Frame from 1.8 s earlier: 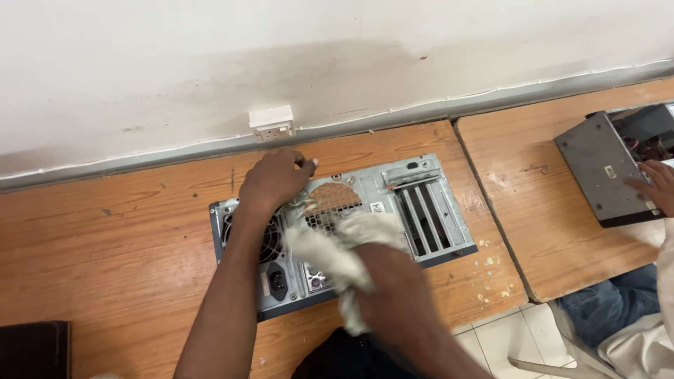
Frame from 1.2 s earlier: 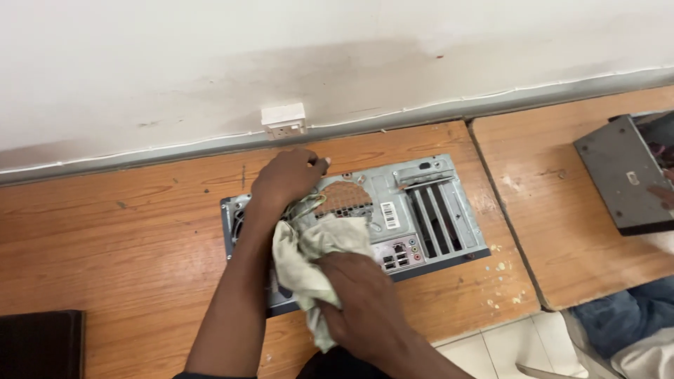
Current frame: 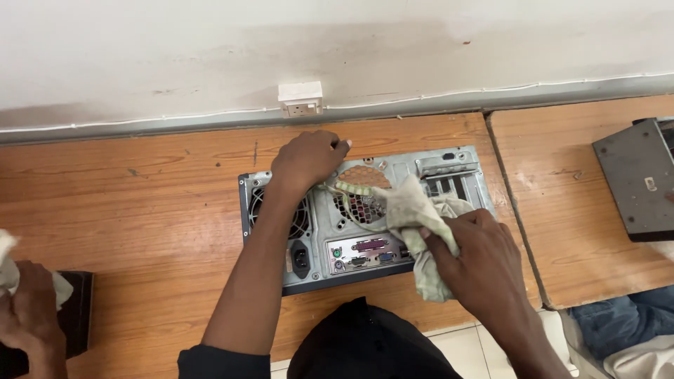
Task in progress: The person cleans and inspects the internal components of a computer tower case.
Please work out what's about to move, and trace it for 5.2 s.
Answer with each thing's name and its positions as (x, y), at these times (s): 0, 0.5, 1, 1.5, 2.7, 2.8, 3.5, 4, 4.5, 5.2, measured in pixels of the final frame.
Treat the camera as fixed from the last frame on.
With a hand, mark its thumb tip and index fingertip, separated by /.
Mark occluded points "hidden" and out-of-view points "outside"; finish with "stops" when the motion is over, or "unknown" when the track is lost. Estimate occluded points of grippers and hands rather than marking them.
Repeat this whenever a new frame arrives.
pale green cleaning cloth: (427, 230) (356, 246) (447, 237) (362, 243) (548, 220) (584, 215) (536, 205) (460, 213) (393, 237) (419, 206)
left hand: (347, 144)/(336, 150) (349, 147)/(338, 155) (349, 147)/(338, 155) (349, 148)/(337, 153) (348, 147)/(337, 153) (350, 148)/(338, 152) (351, 147)/(340, 150) (353, 148)/(342, 149) (353, 141)/(342, 149) (350, 138)/(326, 167)
right hand: (426, 237)/(432, 227) (349, 296)/(341, 251) (437, 247)/(438, 234) (352, 275)/(351, 252) (564, 220)/(559, 238) (616, 211)/(607, 210) (570, 209)/(551, 231) (444, 267)/(456, 226) (385, 286)/(371, 255) (397, 250)/(403, 207)

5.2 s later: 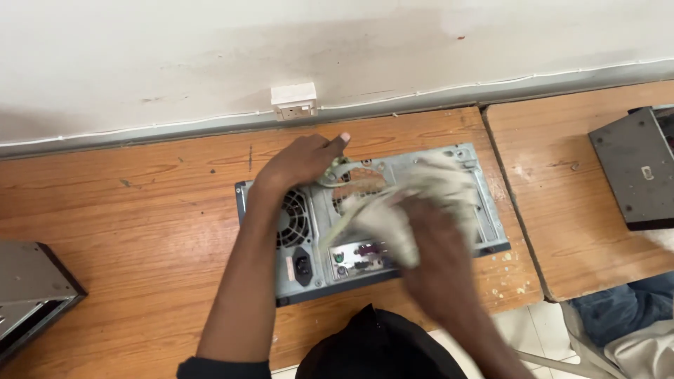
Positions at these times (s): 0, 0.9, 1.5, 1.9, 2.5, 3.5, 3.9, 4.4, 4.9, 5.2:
black computer tower case: (370, 222) (370, 222) (370, 222) (370, 222) (370, 222) (370, 222) (370, 222) (361, 225) (350, 211) (356, 200)
pale green cleaning cloth: (421, 205) (458, 189) (310, 215) (310, 199) (366, 198) (446, 237) (466, 235) (453, 189) (437, 100) (417, 74)
left hand: (348, 138)/(325, 168) (355, 139)/(331, 172) (320, 118)/(322, 131) (286, 91)/(299, 110) (315, 131)/(304, 137) (368, 146)/(352, 153) (372, 174)/(370, 146) (305, 230)/(304, 199) (237, 179)/(244, 172) (263, 181)/(251, 190)
right hand: (401, 250)/(405, 207) (435, 237)/(444, 196) (302, 292)/(285, 253) (293, 255)/(279, 212) (367, 279)/(329, 226) (428, 270)/(437, 228) (472, 255)/(481, 232) (460, 203)/(478, 170) (436, 110)/(444, 105) (420, 76)/(420, 76)

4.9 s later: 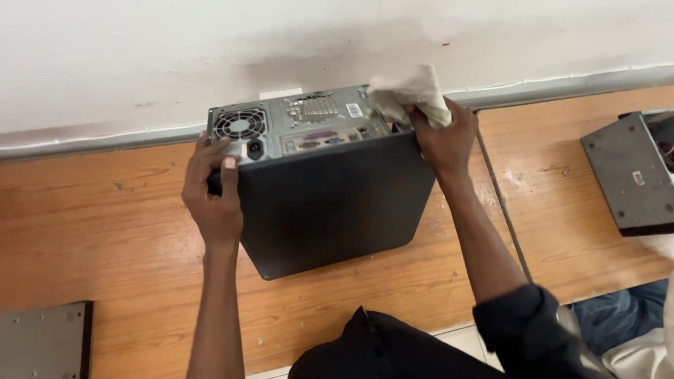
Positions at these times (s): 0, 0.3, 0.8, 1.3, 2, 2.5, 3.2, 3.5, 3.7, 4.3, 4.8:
black computer tower case: (329, 189) (336, 183) (337, 193) (341, 209) (337, 240) (348, 227) (347, 213) stops
pale green cleaning cloth: (411, 97) (394, 76) (402, 88) (390, 93) (383, 168) (372, 252) (393, 218) (384, 171) (378, 160) (378, 159) (387, 210)
left hand: (228, 157)/(235, 153) (252, 163)/(241, 172) (248, 122)/(241, 135) (258, 126)/(250, 144) (255, 181)/(254, 192) (274, 162)/(268, 169) (317, 196)/(300, 173) (318, 195)/(302, 173) (318, 197)/(301, 172) (312, 190)/(298, 167) (307, 187)/(283, 168)
right hand: (409, 105)/(417, 101) (397, 77)/(398, 78) (406, 88)/(413, 92) (392, 98)/(403, 103) (397, 176)/(401, 165) (350, 275)/(363, 236) (371, 233)/(374, 199) (362, 186)/(364, 153) (356, 165)/(360, 138) (353, 165)/(361, 136) (360, 221)/(372, 188)

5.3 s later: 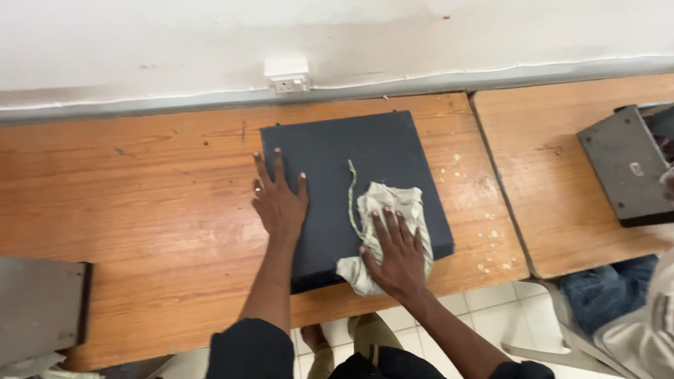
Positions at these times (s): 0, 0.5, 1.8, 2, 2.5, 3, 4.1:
pale green cleaning cloth: (390, 236) (377, 215) (402, 210) (410, 151) (328, 165) (409, 144) (405, 139)
left hand: (303, 176)/(274, 154) (303, 172)/(283, 149) (290, 171)/(281, 147) (294, 173)/(284, 151) (287, 172)/(274, 147) stops
right hand: (363, 248)/(376, 212) (349, 223)/(360, 189) (388, 232)/(375, 200) (387, 159)/(396, 129) (309, 187)/(300, 155) (382, 149)/(395, 119) (379, 146)/(386, 118)

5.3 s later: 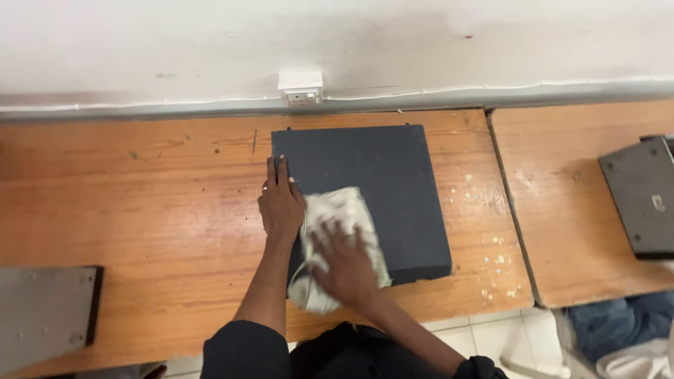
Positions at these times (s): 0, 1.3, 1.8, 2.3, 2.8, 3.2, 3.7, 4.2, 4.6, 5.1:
pale green cleaning cloth: (337, 247) (402, 218) (333, 197) (387, 211) (343, 166) (336, 201) (347, 207) (383, 204) (322, 231) (406, 179)
left hand: (291, 179)/(282, 156) (287, 173)/(278, 151) (279, 174)/(273, 155) (280, 175)/(274, 157) (277, 180)/(276, 159) (278, 178)/(274, 158) (279, 183)/(276, 157) (277, 179)/(276, 159) stops
right hand: (314, 262)/(316, 227) (384, 228)/(384, 206) (306, 207)/(314, 178) (364, 222)/(365, 194) (317, 171)/(327, 143) (319, 219)/(310, 193) (330, 206)/(334, 198) (421, 172)/(430, 167) (281, 235)/(288, 196) (381, 164)/(395, 136)

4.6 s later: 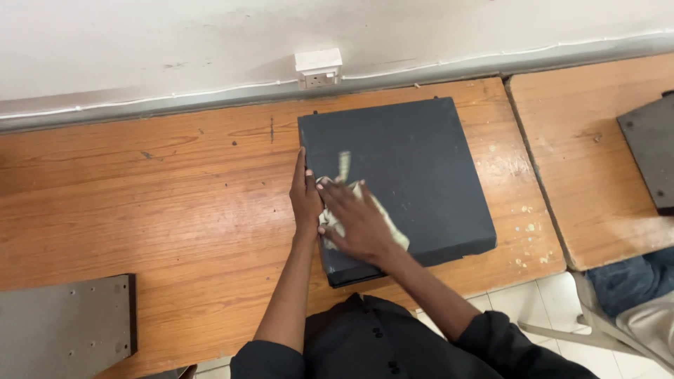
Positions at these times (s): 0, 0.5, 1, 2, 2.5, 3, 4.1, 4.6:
pale green cleaning cloth: (358, 219) (437, 157) (363, 140) (411, 142) (353, 182) (423, 198) (470, 216) (350, 257)
right hand: (320, 227)/(322, 185) (413, 143)/(425, 113) (330, 126)/(341, 99) (384, 123)/(403, 96) (325, 175)/(333, 139) (406, 176)/(431, 154) (457, 194)/(480, 175) (313, 268)/(323, 224)

